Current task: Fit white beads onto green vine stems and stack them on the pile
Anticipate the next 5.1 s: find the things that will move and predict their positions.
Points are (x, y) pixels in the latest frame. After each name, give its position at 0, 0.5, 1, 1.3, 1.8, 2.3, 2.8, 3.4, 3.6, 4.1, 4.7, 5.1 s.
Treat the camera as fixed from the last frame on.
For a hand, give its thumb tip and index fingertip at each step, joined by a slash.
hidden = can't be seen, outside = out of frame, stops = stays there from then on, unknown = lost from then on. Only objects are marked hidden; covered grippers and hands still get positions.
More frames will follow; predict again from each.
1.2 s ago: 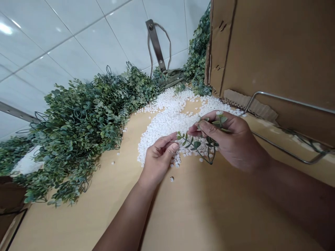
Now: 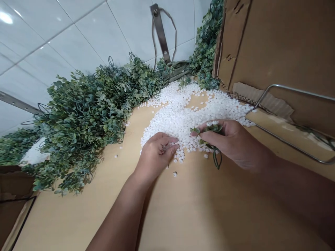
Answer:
green vine sprig: (210, 137) (211, 141) (207, 144) (205, 144) (204, 145) (205, 145) (204, 144) (206, 143) (222, 137) hidden hidden hidden
green vine sprig: (185, 82) (185, 82) (185, 82) (185, 82) (185, 82) (185, 82) (185, 82) (185, 82) (185, 82) (185, 82) (185, 82) (204, 76)
left hand: (177, 146)/(180, 144) (172, 145)/(176, 143) (178, 137)/(177, 138) (191, 145)/(185, 139) (187, 141)/(186, 138) (187, 141)/(186, 138) (189, 142)/(187, 139) (193, 140)/(191, 136) (192, 138)/(190, 133) (188, 142)/(197, 138) (191, 147)/(202, 143) (186, 144)/(198, 138)
right hand: (198, 135)/(201, 140) (190, 141)/(195, 146) (186, 143)/(190, 149) (186, 143)/(190, 153) (184, 145)/(193, 155) (184, 144)/(193, 154) (188, 144)/(191, 152) (188, 141)/(193, 148) (202, 126)/(201, 135) (213, 63)/(206, 84) (177, 76)/(179, 75) (186, 72)/(198, 65)

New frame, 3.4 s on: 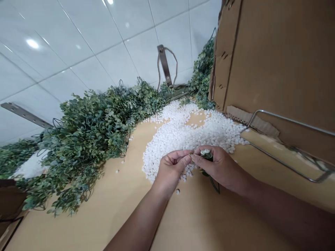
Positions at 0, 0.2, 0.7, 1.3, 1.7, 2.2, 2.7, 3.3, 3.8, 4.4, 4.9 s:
green vine sprig: (206, 160) (220, 155) hidden hidden hidden hidden hidden hidden hidden hidden hidden
green vine sprig: (184, 102) (184, 102) (184, 102) (184, 102) (202, 99) (193, 138) (196, 141) (193, 144) (189, 156) (186, 151) (191, 150)
left hand: (195, 157)/(192, 152) (193, 154)/(192, 149) (189, 158)/(197, 154) (193, 163)/(203, 160) (188, 160)/(199, 155) (178, 149)/(177, 143) (173, 151)/(176, 153) (175, 185)/(183, 194) (166, 149)/(165, 145) (179, 152)/(175, 149) (180, 153)/(177, 149)
right hand: (190, 157)/(195, 164) (202, 144)/(201, 152) (208, 100)/(204, 111) (178, 98)/(179, 96) (186, 97)/(196, 92) (175, 148)/(182, 146) (185, 140)/(186, 137) (183, 143)/(190, 142) (182, 155)/(183, 154) (185, 153)/(182, 150) (185, 152)/(184, 152)

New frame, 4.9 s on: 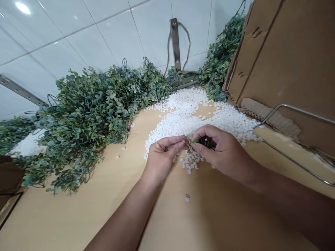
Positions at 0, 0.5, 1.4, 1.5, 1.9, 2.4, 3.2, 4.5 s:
left hand: (191, 143)/(186, 139) (192, 144)/(187, 139) (191, 141)/(186, 139) (191, 142)/(186, 139) (191, 142)/(186, 139) (193, 143)/(188, 141) (196, 144)/(193, 144) (169, 158)/(177, 163)
right hand: (195, 143)/(194, 143) (198, 141)/(197, 141) (195, 143)/(191, 142) (194, 143)/(192, 142) (192, 142)/(192, 145) (192, 143)/(191, 143) (197, 134)/(199, 134) (194, 140)/(203, 149)

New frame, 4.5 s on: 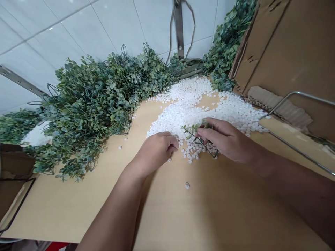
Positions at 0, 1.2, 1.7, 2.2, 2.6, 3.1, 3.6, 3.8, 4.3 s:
left hand: (170, 149)/(178, 154) (190, 133)/(186, 131) (191, 131)/(188, 131) (193, 131)/(189, 130) (193, 131)/(190, 130) (190, 129)/(188, 130) stops
right hand: (196, 130)/(205, 139) (194, 136)/(197, 146) (195, 135)/(198, 145) (194, 135)/(202, 146) (192, 135)/(195, 145) (192, 136)/(204, 146) stops

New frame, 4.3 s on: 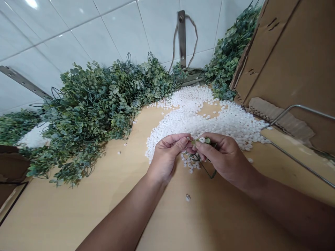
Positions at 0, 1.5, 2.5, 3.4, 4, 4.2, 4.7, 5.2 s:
green vine sprig: (199, 150) (205, 144) (194, 162) (219, 161) (203, 163) (198, 163) stops
left hand: (193, 139)/(191, 138) (190, 135)/(186, 131) (194, 144)/(190, 144) (191, 189)/(197, 197) (195, 146)/(189, 144) (192, 149)/(188, 141) (190, 149)/(185, 145) (190, 151)/(185, 146)
right hand: (195, 144)/(204, 156) (194, 142)/(196, 149) (191, 150)/(196, 152) (202, 142)/(204, 155) (193, 151)/(206, 161) (190, 151)/(202, 162) (192, 153)/(192, 164) (193, 155)/(199, 168)

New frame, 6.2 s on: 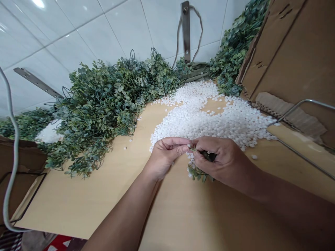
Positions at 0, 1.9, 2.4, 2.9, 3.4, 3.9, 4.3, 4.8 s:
green vine sprig: hidden hidden hidden (126, 115) (126, 104) (176, 140) (177, 146) (194, 144)
left hand: (194, 148)/(190, 143) (190, 136)/(192, 139) (194, 145)/(196, 145) (183, 133)/(184, 130) (162, 127)/(165, 125) (167, 132)/(173, 128) (176, 136)/(176, 135) (184, 138)/(184, 137)

